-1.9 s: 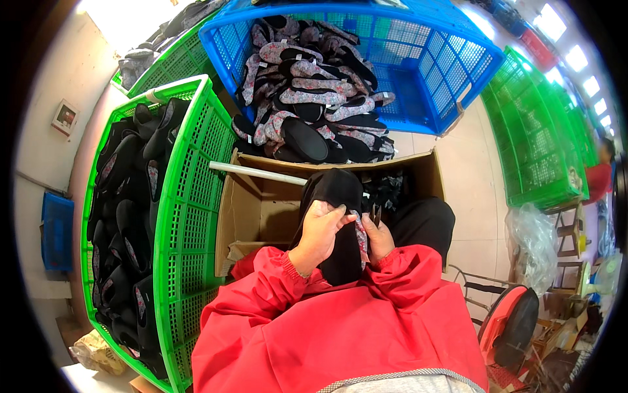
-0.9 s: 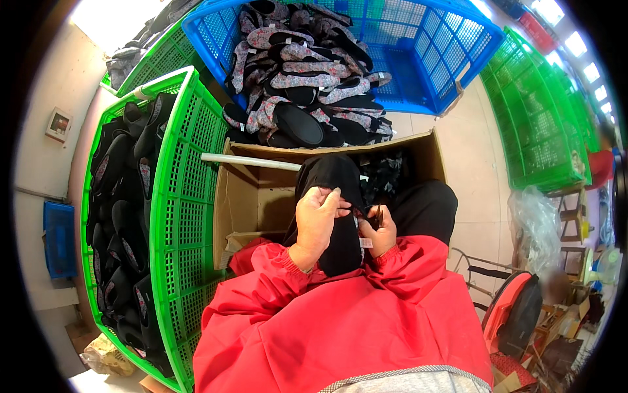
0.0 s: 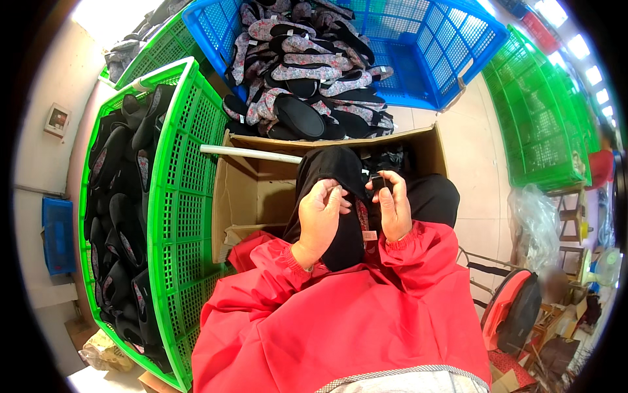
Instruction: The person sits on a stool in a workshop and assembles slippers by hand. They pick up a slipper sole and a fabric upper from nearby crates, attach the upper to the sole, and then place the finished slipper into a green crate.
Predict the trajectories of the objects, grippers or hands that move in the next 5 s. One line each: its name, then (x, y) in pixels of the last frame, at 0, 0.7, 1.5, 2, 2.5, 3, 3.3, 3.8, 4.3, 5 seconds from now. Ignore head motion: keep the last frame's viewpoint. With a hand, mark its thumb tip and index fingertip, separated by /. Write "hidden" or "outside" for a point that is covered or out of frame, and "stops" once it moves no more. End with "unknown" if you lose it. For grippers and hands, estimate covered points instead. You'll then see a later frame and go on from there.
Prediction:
black and floral fabric slipper: (345, 228) (347, 227) (346, 226) (347, 226) (340, 217) (341, 219) (342, 221) (341, 221) (341, 220) (308, 193)
small black thread snips: (377, 184) (358, 185) (355, 180) (362, 178) (394, 180) (372, 192) (375, 200) (376, 206) (373, 205) (367, 198)
left hand: (339, 188)/(342, 186) (343, 183)/(346, 181) (343, 182)/(345, 180) (344, 183)/(346, 181) (316, 188)/(309, 178) (327, 190)/(320, 185) (328, 199)/(320, 198) (320, 205)/(318, 203) (324, 200)/(316, 195) (280, 184)/(279, 183)
right hand: (377, 192)/(381, 174) (358, 191)/(359, 175) (355, 187)/(352, 175) (359, 181)/(357, 172) (374, 176)/(374, 174) (351, 200)/(363, 179) (354, 205)/(360, 192) (362, 207)/(361, 201) (360, 209)/(357, 202) (359, 226)/(356, 202)

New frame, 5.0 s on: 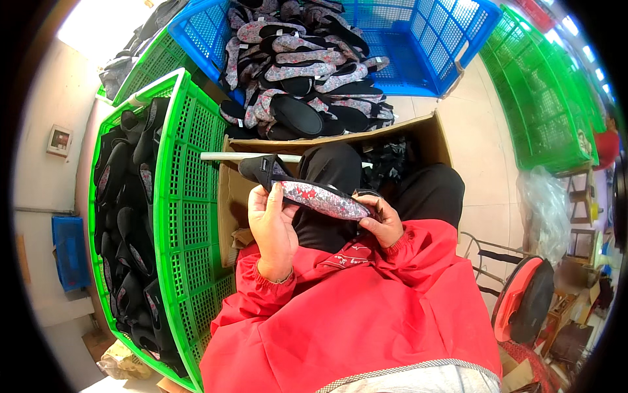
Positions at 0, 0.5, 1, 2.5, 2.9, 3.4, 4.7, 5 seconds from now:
black and floral fabric slipper: (306, 194) (313, 190) (311, 192) (313, 191) (312, 191) (308, 188) (322, 204) (321, 204)
small black thread snips: (367, 194) (370, 191) (364, 186) (385, 176) (370, 190) (368, 201) (349, 200) (348, 199)
left hand: (276, 186)/(275, 186) (314, 196)/(316, 185) (320, 204)/(320, 191) (323, 199)/(323, 192) (319, 201)/(321, 195) (346, 202)/(347, 191) (338, 194)/(337, 192) (337, 194)/(337, 191)
right hand: (361, 222)/(357, 198) (359, 211)/(356, 200) (351, 194)/(358, 193) (366, 179)/(367, 182) (360, 203)/(361, 191) (352, 215)/(356, 200) (356, 205)/(353, 195) (353, 205)/(351, 195)

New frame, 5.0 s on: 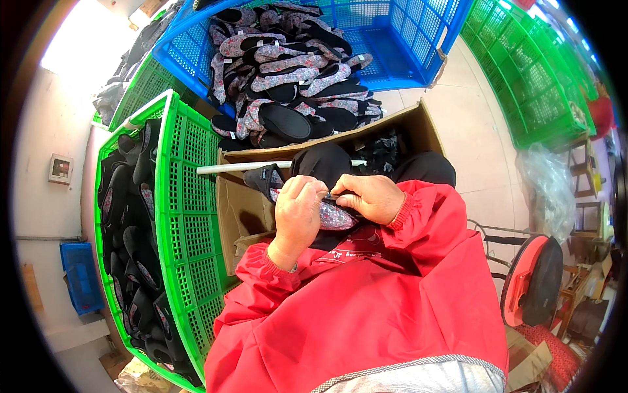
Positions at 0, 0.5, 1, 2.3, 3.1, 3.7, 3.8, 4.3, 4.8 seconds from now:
black and floral fabric slipper: (309, 203) (308, 203) (313, 204) (322, 183) (321, 178) (321, 178) (321, 177) (385, 159) (358, 195)
small black thread snips: (336, 196) (335, 198) (350, 208) (375, 200) (375, 196) (374, 196) (374, 195) (430, 185) hidden
left hand: (323, 192)/(322, 189) (325, 191)/(322, 190) (330, 184)/(329, 181) (296, 193)/(297, 188) (326, 198)/(327, 189) (333, 200)/(327, 186) (335, 199)/(328, 184) (380, 170)/(377, 154) (336, 197)/(347, 198)
right hand: (341, 201)/(339, 192) (339, 200)/(338, 193) (339, 236)/(338, 210) (361, 201)/(356, 195) (362, 197)/(361, 197) (363, 198)/(360, 197) (362, 199)/(360, 197) (408, 185)/(415, 173) (366, 224)/(374, 207)

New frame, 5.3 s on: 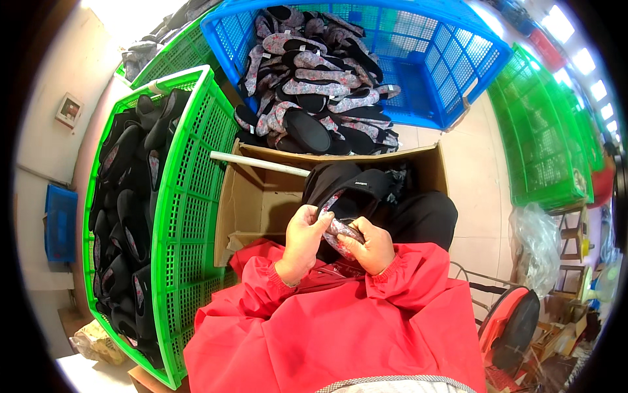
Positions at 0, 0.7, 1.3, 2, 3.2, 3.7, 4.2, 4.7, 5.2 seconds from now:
black and floral fabric slipper: (348, 214) (338, 204) (332, 193) (332, 193) (322, 256) (321, 253) (323, 255) (324, 257) (334, 257)
small black thread snips: hidden (340, 190) (343, 162) (348, 160) hidden hidden hidden (352, 227) (339, 222)
left hand: (331, 212)/(325, 214) (317, 199)/(314, 195) (316, 200)/(318, 199) (334, 218)/(318, 190) (321, 230)/(326, 209) (325, 215)/(326, 211) (316, 209)/(316, 209) (319, 207)/(320, 207) (322, 210)/(323, 207)
right hand: (341, 237)/(352, 232) (329, 201)/(340, 197) (325, 173)/(332, 178) (329, 163)/(334, 170) (349, 227)/(347, 219) (349, 226)/(349, 220) (352, 226)/(351, 220) (353, 233)/(353, 216) (339, 229)/(345, 220)

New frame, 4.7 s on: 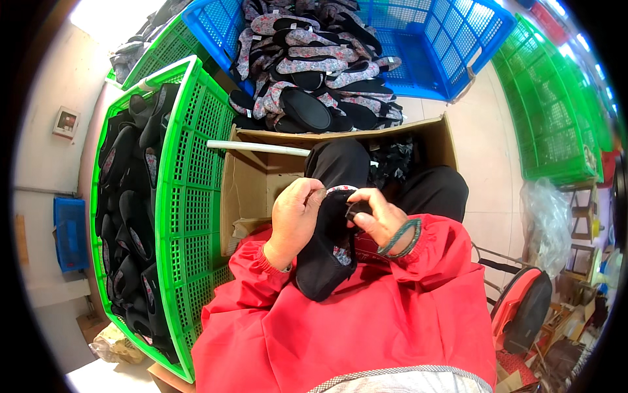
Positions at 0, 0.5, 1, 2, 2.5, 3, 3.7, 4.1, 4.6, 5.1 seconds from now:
black and floral fabric slipper: (328, 242) (338, 242) (339, 242) (342, 242) (343, 241) (340, 245) (343, 242) stops
small black thread snips: (355, 209) (342, 204) (340, 203) (340, 201) (341, 201) (338, 223) (351, 220) (370, 204) stops
left hand: (320, 190)/(320, 190) (323, 193)/(323, 189) (327, 194)/(324, 191) (329, 194)/(326, 190) (324, 189)/(324, 189) (340, 184)/(340, 181) (350, 176)/(346, 174) (333, 161)/(333, 155) (354, 179)/(347, 178) (324, 168)/(325, 164)
right hand: (357, 216)/(356, 197) (342, 211)/(348, 201) (340, 209)/(346, 200) (338, 205)/(345, 199) (339, 207)/(343, 202) (337, 229)/(338, 220) (350, 222)/(351, 214) (372, 205)/(374, 200) (369, 207)/(373, 200) (366, 208)/(371, 199)

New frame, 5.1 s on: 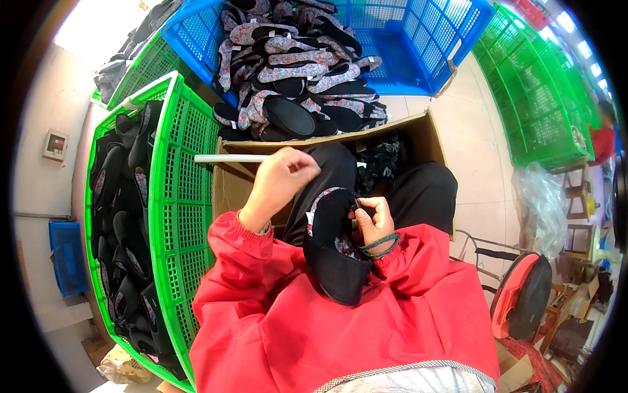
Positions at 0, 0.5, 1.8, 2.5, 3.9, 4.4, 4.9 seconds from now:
black and floral fabric slipper: (336, 245) (334, 245) (340, 248) (340, 247) (341, 212) (335, 207) (331, 210)
small black thread snips: (357, 205) (355, 208) (342, 204) (352, 197) (381, 171) hidden hidden
left hand: (312, 174)/(311, 170) (329, 196)/(324, 194) (327, 211)/(322, 202) (329, 212)/(321, 201) (330, 194)/(323, 180) (319, 207)/(311, 194) (296, 186)/(304, 190)
right hand: (357, 210)/(361, 201) (354, 212)/(359, 204) (339, 213)/(348, 199) (343, 207)/(350, 190) (359, 175)/(362, 162) (345, 219)/(349, 200) (339, 225)/(338, 198)

